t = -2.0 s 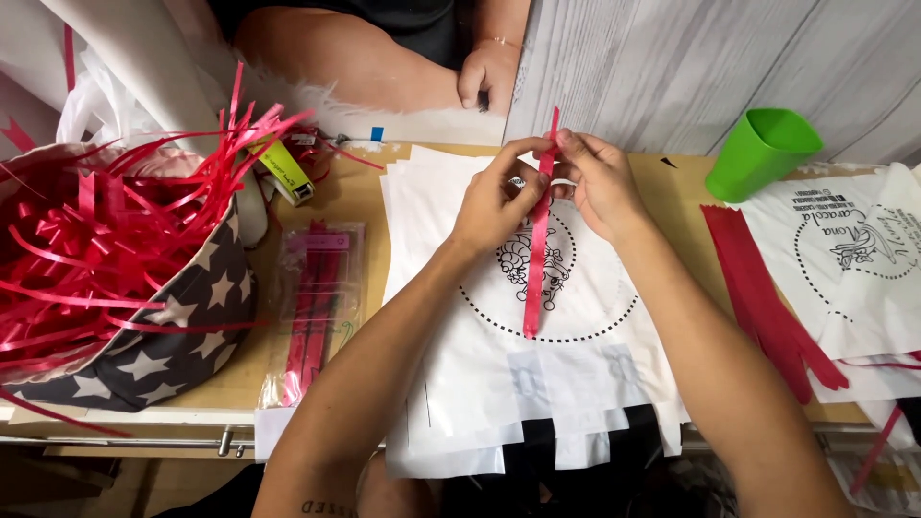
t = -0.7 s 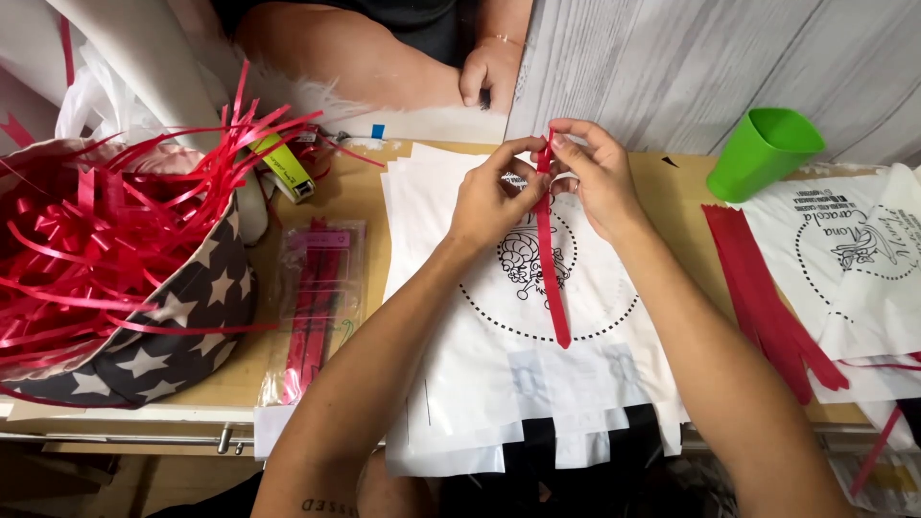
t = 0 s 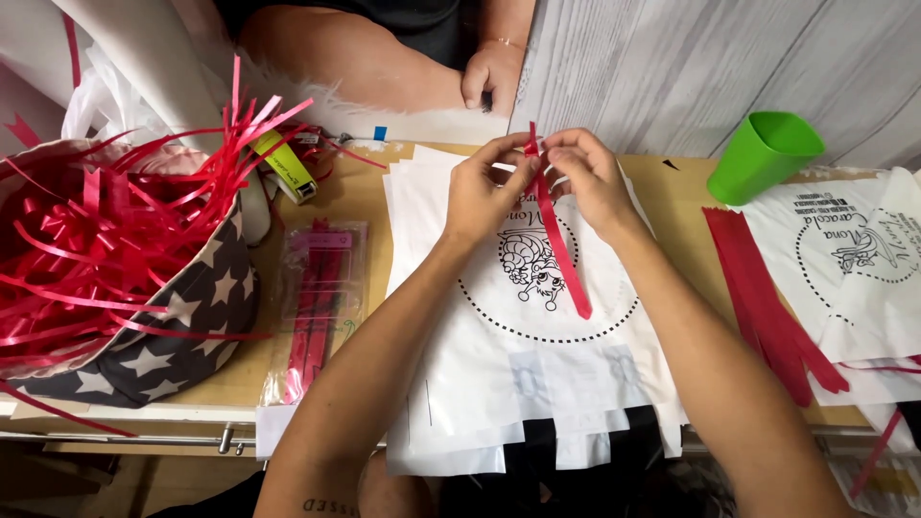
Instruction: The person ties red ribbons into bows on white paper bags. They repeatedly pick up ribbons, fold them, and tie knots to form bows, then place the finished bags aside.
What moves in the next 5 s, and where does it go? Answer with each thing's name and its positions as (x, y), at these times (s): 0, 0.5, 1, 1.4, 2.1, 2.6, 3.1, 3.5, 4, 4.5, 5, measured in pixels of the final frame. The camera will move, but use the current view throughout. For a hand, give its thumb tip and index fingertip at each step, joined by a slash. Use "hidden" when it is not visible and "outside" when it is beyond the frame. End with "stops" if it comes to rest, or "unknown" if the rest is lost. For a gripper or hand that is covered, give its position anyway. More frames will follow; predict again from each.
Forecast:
red pull-bow ribbon: (551, 223) (550, 211) (557, 210) (535, 216) (528, 223) (527, 225) (537, 225) (534, 228) (540, 224) (534, 220) (527, 223)
left hand: (537, 160)/(529, 137) (526, 151)/(517, 139) (525, 150)/(521, 150) (521, 148)/(517, 151) (522, 150)/(519, 151) (525, 149)/(522, 147) (526, 151)/(523, 148) (528, 154)/(527, 150) (520, 147)/(519, 142) (510, 146)/(509, 145) (511, 152)/(510, 149)
right hand: (551, 150)/(545, 144) (537, 164)/(537, 159) (539, 162)/(537, 157) (531, 169)/(527, 163) (522, 175)/(521, 173) (519, 173)/(518, 172) (516, 180)/(518, 178) (518, 176)/(516, 179) (517, 173)/(516, 181) (510, 175)/(508, 182) (508, 184)/(506, 194)

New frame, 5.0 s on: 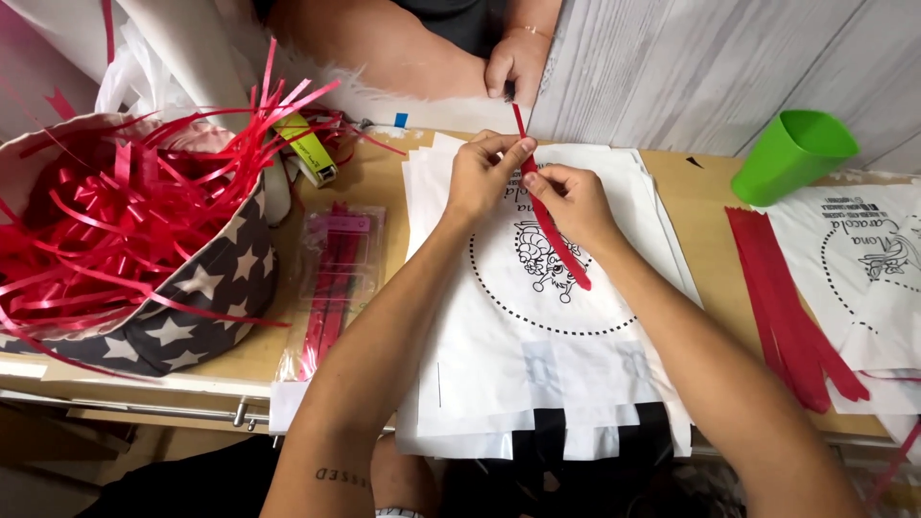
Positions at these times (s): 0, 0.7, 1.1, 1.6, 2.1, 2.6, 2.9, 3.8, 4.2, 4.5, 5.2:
red pull-bow ribbon: (544, 216) (545, 215) (533, 221) (534, 224) (543, 220) (568, 223) (569, 194) (543, 179) (553, 184) (554, 186) (532, 158)
left hand: (531, 143)/(530, 140) (539, 144)/(536, 139) (536, 144)/(536, 145) (551, 161)/(551, 169) (569, 192)/(564, 200) (582, 219)/(576, 224) (573, 198)/(566, 207) (551, 168)/(547, 172) (559, 179)/(555, 181) (564, 164)/(559, 159) (503, 115)/(502, 108)
right hand: (527, 176)/(524, 186) (531, 171)/(527, 177) (541, 160)/(533, 164) (550, 150)/(545, 152) (593, 122)/(592, 123) (727, 82)/(716, 83) (725, 80)/(679, 81) (625, 108)/(627, 120) (559, 152)/(562, 153) (556, 159)/(556, 165) (550, 154)/(549, 149)

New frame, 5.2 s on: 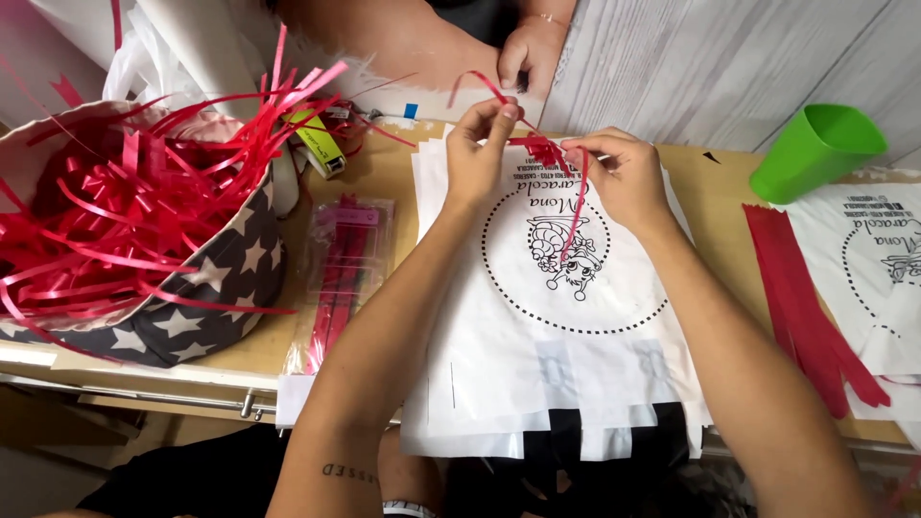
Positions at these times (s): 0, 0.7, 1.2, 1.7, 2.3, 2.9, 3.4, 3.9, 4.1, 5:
red pull-bow ribbon: (545, 152) (547, 165) (554, 181) (553, 183) (559, 169) (558, 163) (553, 160) (561, 161) (557, 162) (549, 179)
left hand: (517, 108)/(516, 100) (531, 123)/(524, 118) (552, 152)/(543, 150) (549, 152)/(538, 154) (557, 151)/(554, 153) (556, 164)/(569, 148) (559, 144)/(564, 142) (565, 150)/(572, 134) (571, 167)/(574, 142) (571, 162)/(572, 147)
right hand: (565, 148)/(563, 143) (569, 153)/(568, 145) (560, 166)/(561, 157) (558, 172)/(558, 161) (557, 169)/(559, 159) (563, 156)/(566, 157) (550, 181)/(562, 166) (572, 146)/(572, 155) (572, 142)/(570, 156) (567, 148)/(561, 140)

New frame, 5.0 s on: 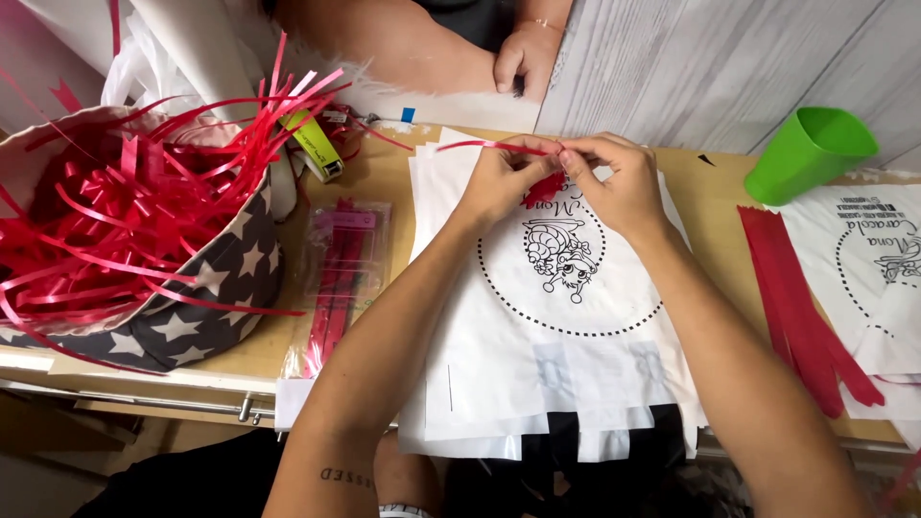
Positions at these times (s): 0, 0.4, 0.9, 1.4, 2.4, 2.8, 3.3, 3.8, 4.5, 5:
red pull-bow ribbon: (547, 181) (550, 175) (561, 156) (548, 165) (560, 150) (530, 137) (528, 117) (526, 153) (479, 153) hidden
left hand: (569, 165)/(569, 150) (565, 164)/(565, 152) (553, 163)/(559, 148) (547, 164)/(553, 144) (546, 165)/(552, 147) (521, 143)/(525, 126) (488, 128)/(484, 110) (480, 134)/(495, 121) (451, 117)/(466, 128) (460, 88)/(437, 49)
right hand: (564, 151)/(558, 143) (564, 162)/(561, 146) (564, 159)/(557, 159) (554, 168)/(560, 163) (593, 130)/(601, 164) (571, 149)/(580, 192) (608, 120)/(592, 139) (574, 139)/(586, 175) (601, 119)/(585, 165) (602, 125)/(581, 163)

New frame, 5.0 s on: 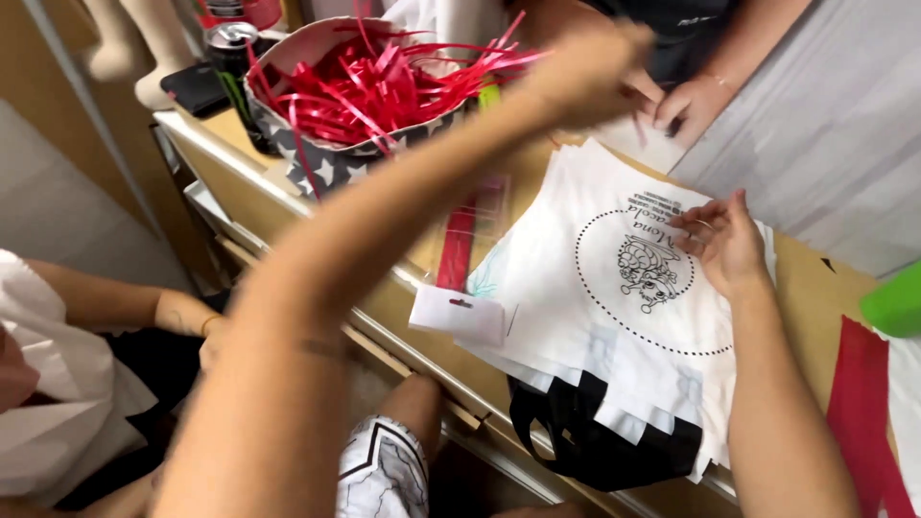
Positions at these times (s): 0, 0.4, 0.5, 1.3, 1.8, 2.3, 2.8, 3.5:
red pull-bow ribbon: hidden hidden hidden hidden hidden (810, 399) (816, 395) (583, 187)
right hand: (741, 187)/(706, 213) (736, 188)/(710, 213) (735, 190)/(710, 215) (609, 183)/(612, 209) (640, 213)/(656, 247) (650, 217)/(667, 250) (650, 216)/(668, 251) (649, 211)/(683, 239)

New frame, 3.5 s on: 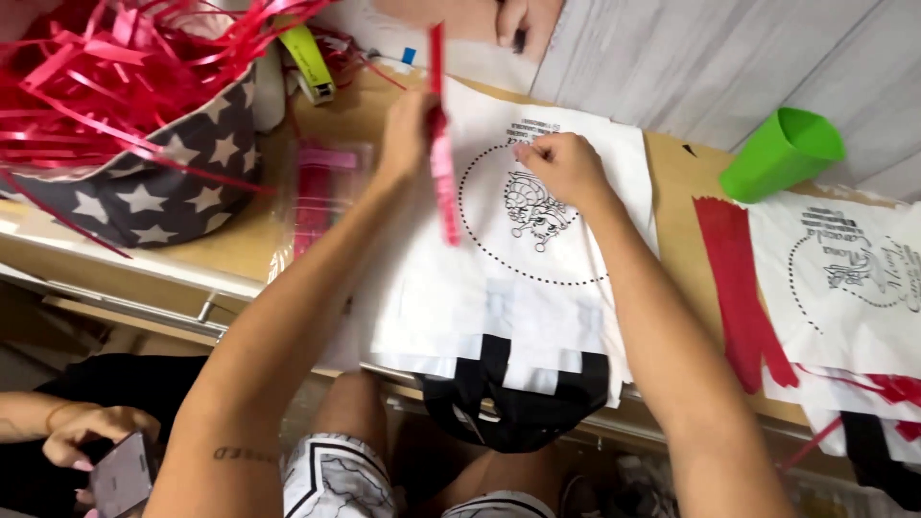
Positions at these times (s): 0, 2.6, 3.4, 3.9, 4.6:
red pull-bow ribbon: (440, 141) (483, 133) (522, 164) (522, 201) (542, 164)
left hand: (440, 98)/(443, 121) (490, 99)/(488, 114) (527, 145)/(520, 154) (529, 103)/(533, 109) (503, 77)/(508, 87)
right hand: (518, 147)/(557, 169) (248, 297)/(223, 347) (570, 101)/(554, 112) (523, 138)/(527, 144) (543, 120)/(538, 117)

